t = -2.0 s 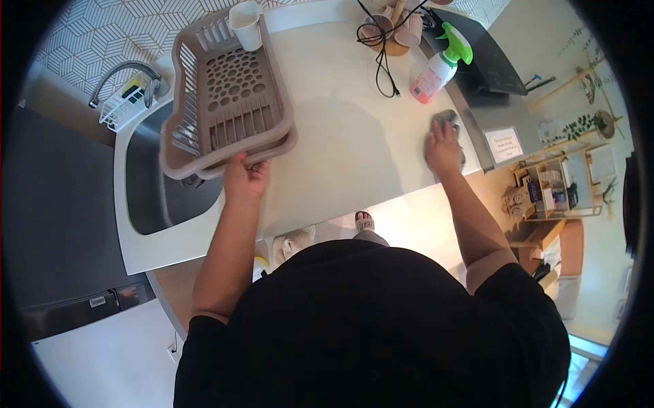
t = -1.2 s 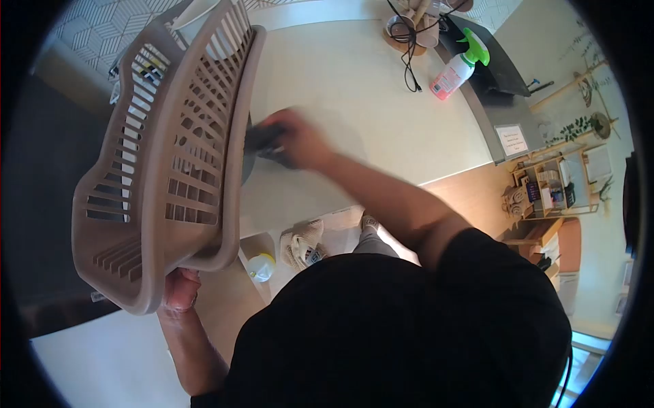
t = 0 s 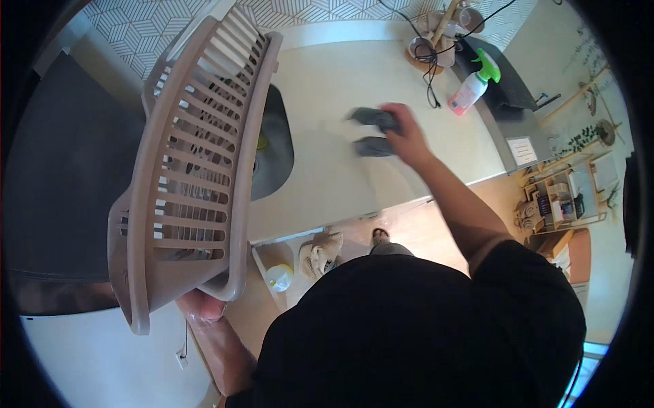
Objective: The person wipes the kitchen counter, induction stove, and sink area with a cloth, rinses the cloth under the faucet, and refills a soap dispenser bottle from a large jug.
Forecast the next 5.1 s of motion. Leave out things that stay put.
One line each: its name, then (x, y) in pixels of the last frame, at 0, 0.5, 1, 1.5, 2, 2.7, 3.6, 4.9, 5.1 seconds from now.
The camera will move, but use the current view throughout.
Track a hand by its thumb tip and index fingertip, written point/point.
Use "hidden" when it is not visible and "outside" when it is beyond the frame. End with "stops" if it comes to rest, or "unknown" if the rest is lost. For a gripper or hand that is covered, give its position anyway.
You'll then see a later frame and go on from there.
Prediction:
taupe plastic dish rack: (192, 168) (187, 152) (189, 128) (161, 124) (166, 78) (169, 73) (163, 76) (143, 76) (146, 81)
white utensil cup: (217, 49) (210, 44) (216, 31) (185, 26) (179, 16) (184, 13) hidden (153, 5) (156, 11)
gray cleaning cloth: (374, 131) (399, 105) (315, 92) (361, 73) (286, 56) (380, 44) (245, 65) (238, 69) (228, 69)
left hand: (166, 260)/(187, 233) (171, 266)/(188, 245) (169, 240)/(189, 218) (178, 236)/(195, 215) (193, 175)/(208, 158) (191, 161)/(201, 146) (171, 155)/(178, 141) (174, 162)/(186, 148) (174, 162)/(187, 149)
right hand: (384, 136)/(380, 111) (378, 114)/(387, 102) (327, 102)/(313, 80) (349, 77)/(357, 63) (297, 62)/(289, 44) (366, 39)/(384, 37) (238, 70)/(236, 64) (242, 71)/(238, 65) (233, 68)/(231, 64)

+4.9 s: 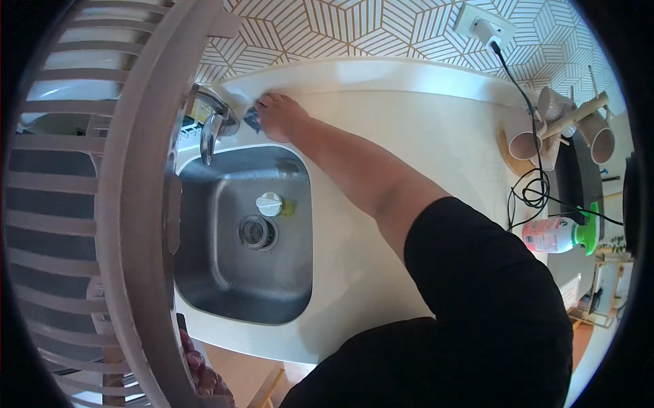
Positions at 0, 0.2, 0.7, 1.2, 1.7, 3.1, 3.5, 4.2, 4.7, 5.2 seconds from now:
taupe plastic dish rack: (92, 204) (100, 203) (93, 202) (90, 200) (90, 189) (106, 181) (110, 199) (164, 245) (334, 227) (354, 228)
white utensil cup: (77, 66) (90, 69) (86, 74) (80, 75) (84, 68) (101, 60) (90, 74) (298, 66) (397, 97) (411, 97)
gray cleaning cloth: (255, 116) (241, 115) (237, 112) (241, 128) (229, 139) (259, 83) (260, 99) (276, 160) (287, 242) (302, 319)
left hand: (163, 357)/(171, 329) (163, 353)/(173, 325) (162, 350)/(176, 321) (159, 354)/(176, 321) (153, 359)/(172, 323) (163, 341)/(189, 306) (164, 347)/(188, 310) (199, 390)/(203, 339) (314, 324)/(334, 305) (338, 332)/(351, 313)
right hand: (260, 121)/(257, 107) (248, 116)/(247, 106) (246, 122)/(244, 113) (242, 144)/(243, 133) (233, 151)/(225, 149) (266, 109)/(246, 99) (259, 117)/(241, 121) (290, 167)/(281, 170) (315, 326)/(302, 322) (329, 334)/(308, 330)

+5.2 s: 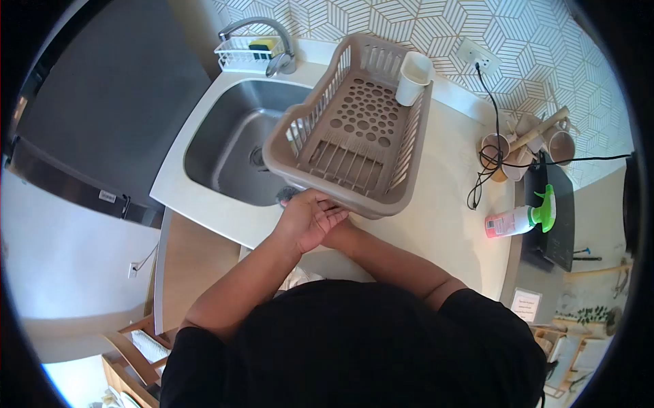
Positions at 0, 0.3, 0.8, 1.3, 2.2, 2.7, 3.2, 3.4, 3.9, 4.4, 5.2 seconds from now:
taupe plastic dish rack: (356, 124) (378, 127) stops
gray cleaning cloth: (287, 196) (294, 197) (307, 189) (332, 203) (379, 231) stops
large jug of yellow soap: hidden hidden (245, 267) (245, 267) (245, 267) (239, 265) (220, 283) (193, 303) (245, 311) (287, 269) (307, 239)
left hand: (320, 188)/(333, 185) (297, 311)/(324, 285) outside unknown

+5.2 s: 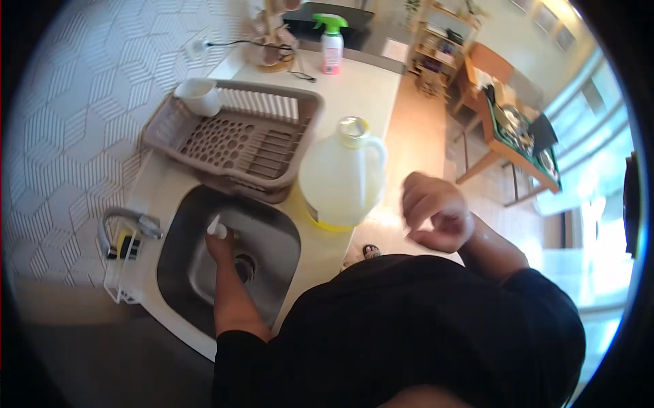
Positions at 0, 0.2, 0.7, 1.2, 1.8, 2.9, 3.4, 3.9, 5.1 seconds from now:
large jug of yellow soap: (342, 178) (342, 178) (342, 178) (342, 178) (347, 196) (396, 209) (383, 201) (383, 191) (378, 180)
clear soap dispenser bottle: (229, 238) (233, 240) (321, 260) (315, 254) stops
white dispenser pump: (217, 228) (212, 230) (308, 257) (293, 241) (277, 241) (266, 245) stops
left hand: (232, 231)/(215, 226) (231, 239)/(214, 226) (329, 281)/(312, 242) (323, 251)/(297, 233) (300, 250)/(277, 235) (287, 255)/(271, 244) (284, 256)/(268, 244) (287, 253)/(270, 243) (281, 253)/(264, 241)
right hand: (411, 238)/(408, 224) (359, 279)/(336, 254) (327, 287)/(301, 247) (360, 270)/(346, 248) (354, 162)/(338, 149) (326, 255)/(325, 247) (314, 259)/(316, 247) stops

